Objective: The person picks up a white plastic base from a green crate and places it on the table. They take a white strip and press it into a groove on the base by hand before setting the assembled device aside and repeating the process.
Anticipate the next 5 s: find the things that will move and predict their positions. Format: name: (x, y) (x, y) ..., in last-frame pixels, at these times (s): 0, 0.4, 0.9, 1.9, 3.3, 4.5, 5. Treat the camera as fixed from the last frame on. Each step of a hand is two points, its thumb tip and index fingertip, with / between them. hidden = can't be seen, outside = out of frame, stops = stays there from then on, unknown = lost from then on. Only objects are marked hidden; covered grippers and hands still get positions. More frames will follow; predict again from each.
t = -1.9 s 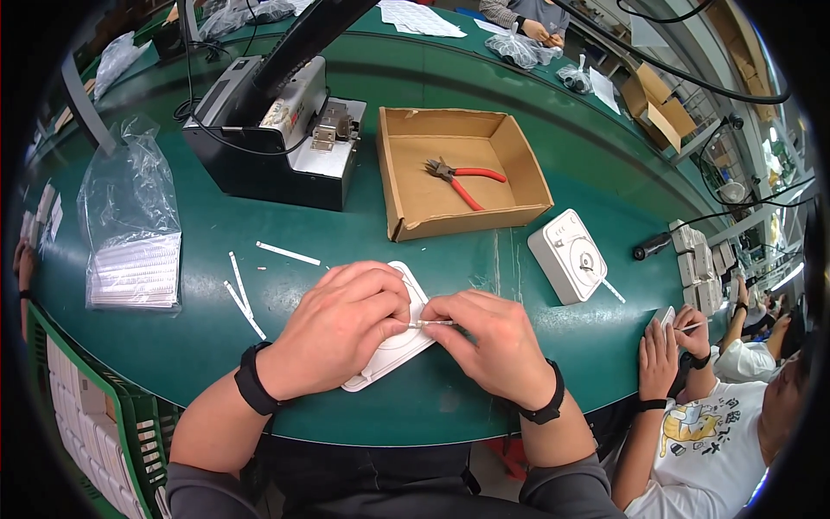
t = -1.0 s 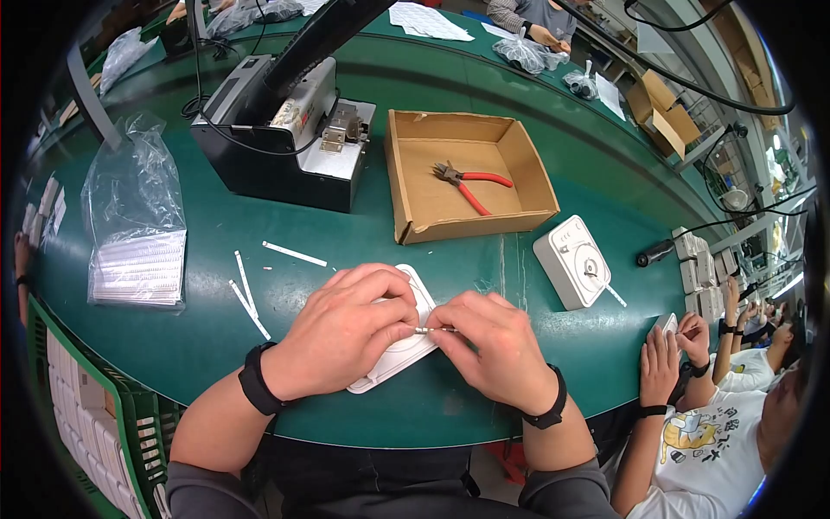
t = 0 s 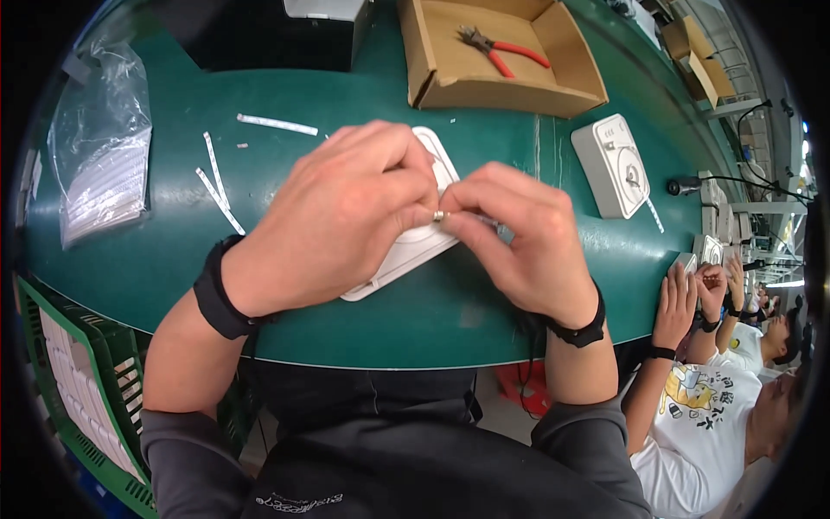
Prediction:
white plastic base: (405, 218) (403, 223) (359, 226) (574, 184) stops
white plastic base: hidden hidden hidden hidden hidden (341, 203) (349, 226)
thin white strip: (456, 218) (455, 216) (510, 230) (607, 259) stops
left hand: (413, 220)/(412, 212) (409, 217)/(407, 207) (356, 119)/(343, 127) (63, 131)/(61, 137) unknown
right hand: (451, 223)/(452, 210) (449, 223)/(447, 207) (387, 287)/(358, 163) (319, 238)/(303, 184) (275, 117)/(286, 109) (457, 152)/(464, 152) (468, 151)/(463, 144)

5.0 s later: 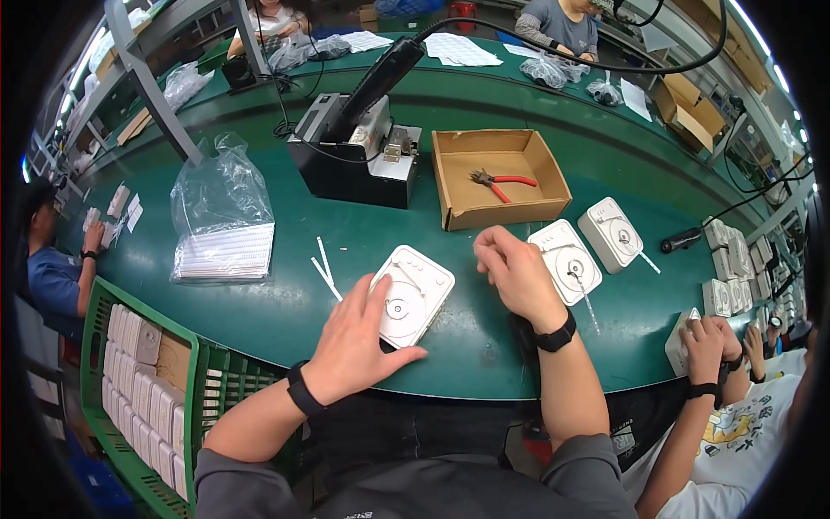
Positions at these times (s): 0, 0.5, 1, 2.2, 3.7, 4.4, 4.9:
white plastic base: (409, 297) (428, 302) (409, 300) (401, 301) (415, 312) stops
thin white strip: hidden hidden hidden (446, 273) (462, 316) (456, 328) (457, 331)
left hand: (405, 336)/(390, 275) (419, 344)/(392, 279) (415, 306)/(406, 275) (404, 319)/(392, 281) (433, 329)/(429, 322) stops
right hand: (480, 251)/(479, 248) (463, 275)/(461, 273) (456, 275)/(457, 269) (447, 276)/(450, 269) (458, 318)/(460, 315) (455, 328)/(457, 326) (454, 332)/(455, 329)

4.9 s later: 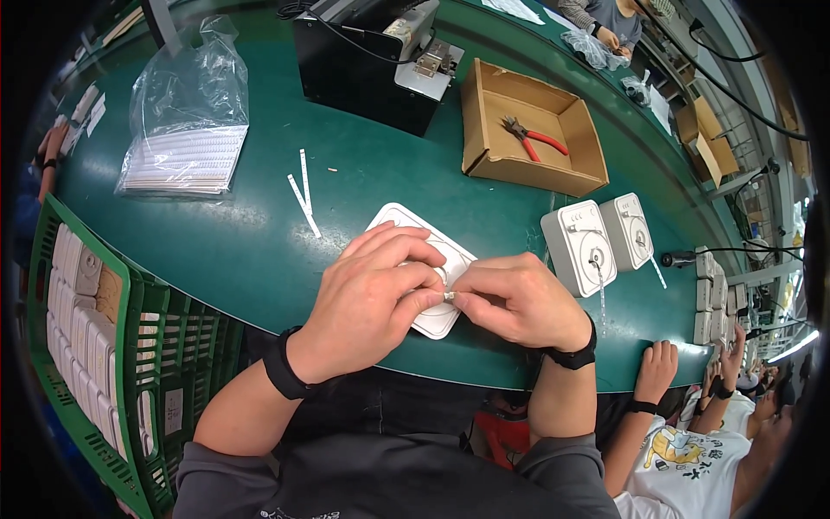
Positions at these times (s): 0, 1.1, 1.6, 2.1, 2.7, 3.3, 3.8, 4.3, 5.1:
white plastic base: (418, 269) (420, 269) (408, 275) (570, 239) (610, 244) stops
white plastic base: hidden hidden hidden hidden hidden (86, 259) (93, 265) hidden (408, 268)
thin white strip: (451, 296) (447, 299) hidden hidden (640, 272) stops
thin white strip: (306, 182) (306, 182) (306, 182) (306, 182) (306, 182) hidden hidden hidden (534, 239)
left hand: (434, 296)/(426, 291) (432, 295)/(422, 291) (348, 273)/(348, 252) (354, 313)/(347, 290) (86, 183)/(84, 161) (96, 287)/(84, 282) (94, 281)/(81, 271) unknown
right hand: (461, 303)/(460, 298) (449, 302)/(449, 296) (417, 328)/(441, 255) (564, 281)/(602, 246) (336, 158)/(347, 140) (456, 242)/(457, 236) (442, 276)/(448, 271) (489, 232)/(488, 233) (498, 230)/(494, 234)

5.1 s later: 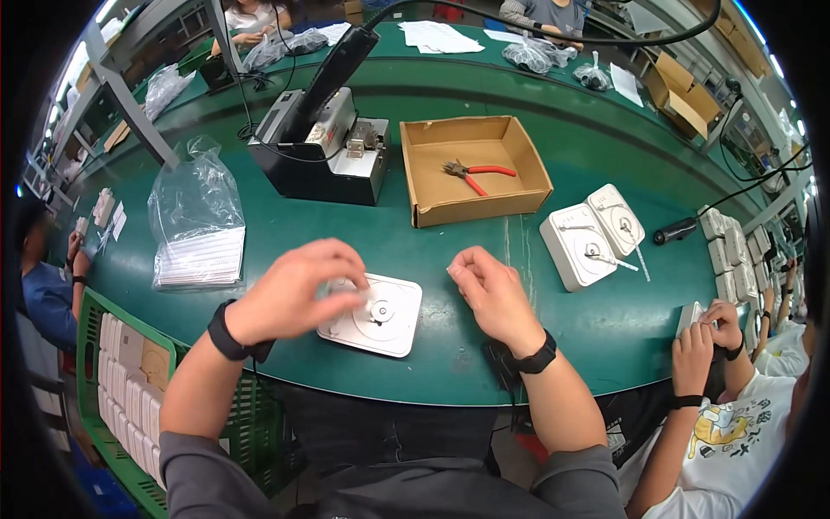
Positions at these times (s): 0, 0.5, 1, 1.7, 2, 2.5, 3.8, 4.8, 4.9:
white plastic base: (372, 315) (377, 311) (380, 309) (389, 307) stops
thin white strip: (451, 270) (418, 294) (405, 306) (401, 303) (404, 309) (401, 313) (398, 322) (408, 323) (409, 325)
left hand: (358, 305)/(362, 284) (374, 327)/(374, 315) (382, 322)/(379, 314) (387, 323)/(384, 315) (388, 321)/(384, 314) (389, 325)/(386, 318) (389, 327)/(387, 322) stops
right hand: (453, 265)/(454, 269) (428, 298)/(418, 290) (422, 309)/(413, 304) (417, 310)/(420, 310) (420, 313)/(424, 313) (411, 317)/(420, 314) (415, 322)/(408, 313) (414, 330)/(410, 323) (413, 331)/(409, 324)

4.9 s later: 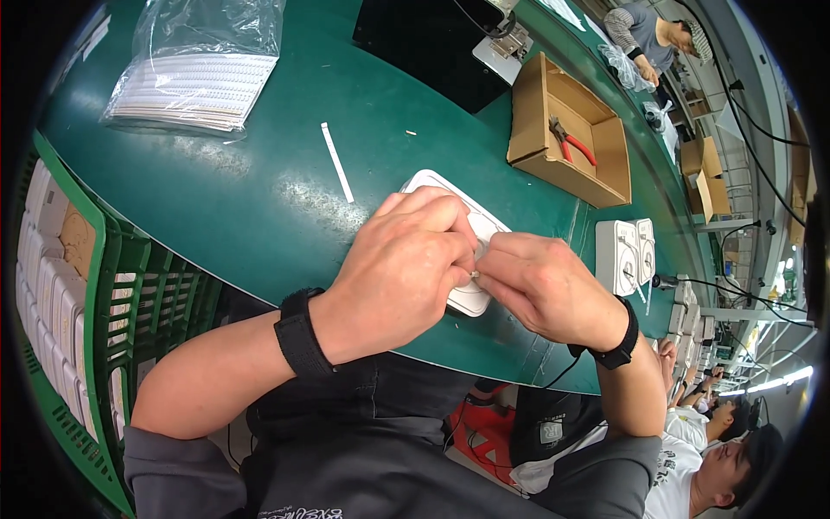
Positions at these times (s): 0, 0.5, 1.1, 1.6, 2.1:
white plastic base: (455, 243) (460, 240) (459, 242) (458, 240) (436, 239)
thin white strip: (475, 274) (482, 271) (474, 277) (490, 271) (507, 264)
left hand: (461, 270)/(459, 268) (457, 269)/(459, 266) (452, 272)/(451, 275) (454, 269)/(453, 269) (339, 265)/(334, 249)
right hand: (486, 285)/(487, 277) (499, 285)/(498, 277) (489, 288)/(483, 280) (494, 286)/(483, 270) (489, 307)/(533, 241)

